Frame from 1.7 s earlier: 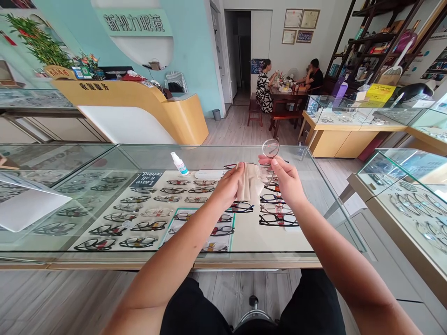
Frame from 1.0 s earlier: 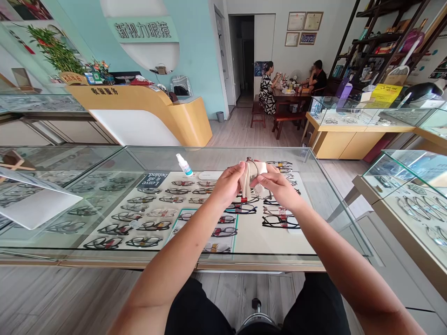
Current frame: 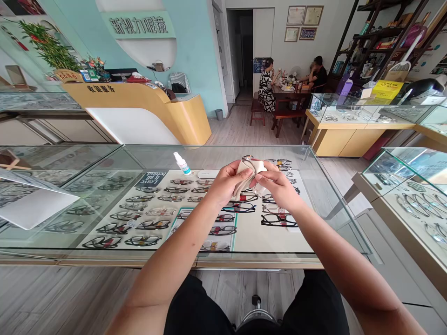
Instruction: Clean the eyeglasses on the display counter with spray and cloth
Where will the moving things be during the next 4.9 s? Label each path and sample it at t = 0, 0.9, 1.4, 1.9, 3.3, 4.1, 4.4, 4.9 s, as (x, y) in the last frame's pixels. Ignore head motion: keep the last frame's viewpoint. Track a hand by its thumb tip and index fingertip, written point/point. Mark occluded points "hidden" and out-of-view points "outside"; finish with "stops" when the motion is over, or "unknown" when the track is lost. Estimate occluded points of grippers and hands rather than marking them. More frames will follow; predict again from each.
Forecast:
round thin-rimmed eyeglasses: (250, 169) (249, 167) (246, 168) (246, 169) (248, 171) (267, 159) (267, 159) (259, 160)
beige cleaning cloth: (248, 175) (245, 173) (243, 173) (245, 175) (246, 177) (211, 167) (205, 176) (193, 181)
left hand: (254, 169)/(254, 167) (258, 173)/(256, 169) (253, 166)/(250, 170) (240, 158)/(242, 175) (240, 158)/(243, 172) (207, 146)/(211, 157) (207, 162)/(206, 168) (250, 175)/(239, 148)
right hand: (252, 174)/(247, 188) (252, 176)/(246, 189) (249, 180)/(246, 195) (250, 177)/(243, 190) (256, 175)/(251, 189) (274, 163)/(267, 174) (275, 162)/(266, 171) (271, 167)/(264, 180)

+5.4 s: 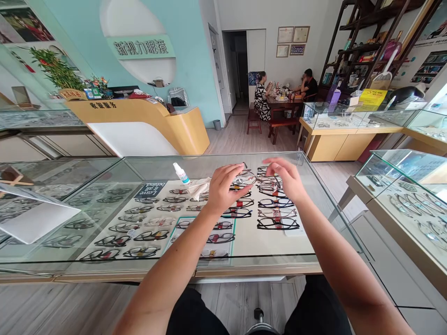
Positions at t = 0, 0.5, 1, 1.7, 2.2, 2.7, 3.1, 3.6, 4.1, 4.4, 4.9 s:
round thin-rimmed eyeglasses: (248, 175) (251, 146) (253, 120) (255, 115) (252, 115) (254, 116) (252, 114) stops
left hand: (252, 185)/(244, 168) (245, 153)/(229, 136) (247, 137)/(219, 111) (241, 131)/(219, 105) (242, 131)/(214, 105) (245, 133)/(213, 107) (245, 133)/(213, 108) (241, 131)/(209, 107) (243, 132)/(210, 110) stops
right hand: (272, 163)/(265, 168) (315, 115)/(295, 144) (269, 142)/(280, 108) (273, 126)/(283, 108) (269, 129)/(277, 102) (273, 132)/(284, 102) (275, 131)/(287, 101) (274, 130)/(283, 108) (271, 131)/(280, 109) (271, 132)/(280, 109) (269, 132)/(278, 112)

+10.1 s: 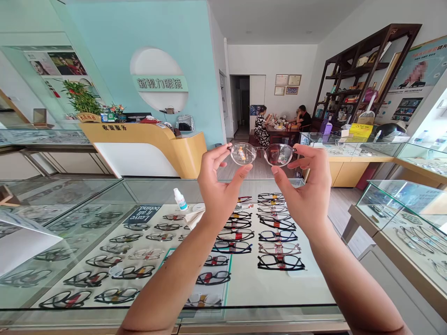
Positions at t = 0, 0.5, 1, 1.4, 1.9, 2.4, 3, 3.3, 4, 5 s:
round thin-rimmed eyeglasses: (261, 153) (261, 153) (261, 154) (258, 152) (257, 154) (260, 154) (255, 158) (261, 161) (260, 160) (257, 167)
left hand: (253, 168)/(229, 148) (252, 167)/(229, 149) (254, 169)/(230, 150) (249, 166)/(224, 145) (249, 169)/(220, 151) (251, 169)/(228, 146) (250, 165)/(228, 149) (255, 167)/(234, 152) (254, 168)/(231, 150) (260, 178)/(249, 153)
right hand: (277, 168)/(291, 150) (278, 169)/(292, 148) (276, 167)/(289, 151) (285, 166)/(290, 146) (296, 154)/(288, 143) (302, 154)/(293, 147) (291, 156)/(286, 163) (295, 157)/(285, 163) (290, 157)/(282, 156) (269, 170)/(266, 176)

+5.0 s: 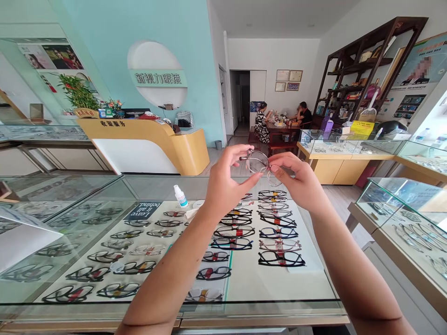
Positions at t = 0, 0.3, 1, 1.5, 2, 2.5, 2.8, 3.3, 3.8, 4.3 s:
round thin-rimmed eyeglasses: (259, 164) (258, 163) (258, 158) (254, 158) (242, 182) (241, 194) stops
left hand: (261, 175)/(251, 149) (263, 175)/(246, 146) (268, 172)/(268, 175) (259, 164)/(256, 170) (238, 183)/(238, 184) (237, 191)/(237, 192) (239, 191)/(240, 191) (268, 227)/(268, 223) outside (226, 318)/(223, 318)
right hand: (271, 166)/(267, 172) (267, 167)/(265, 174) (268, 164)/(264, 167) (259, 176)/(248, 171) (269, 172)/(269, 177) (261, 175)/(263, 181) (262, 176)/(264, 182) (282, 189)/(271, 188) (323, 251)/(321, 250) (328, 253)/(327, 256)

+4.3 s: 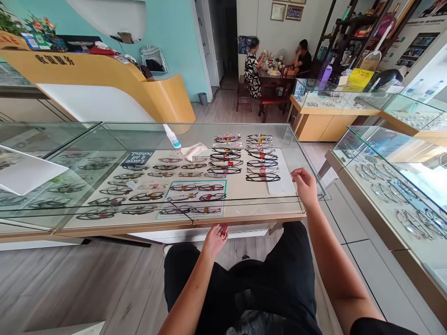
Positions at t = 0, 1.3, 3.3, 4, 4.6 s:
black-framed eyeglasses with red tag: (263, 177) (263, 177) (249, 232) (276, 183) (279, 187)
wooden drawer with glass front panel: (246, 221) (249, 256) stops
left hand: (221, 225)/(218, 225) (231, 283)/(236, 266) unknown
right hand: (293, 174)/(293, 177) (276, 174)/(277, 176) (251, 235)/(250, 231) (277, 187)/(277, 184) (279, 191)/(279, 185)

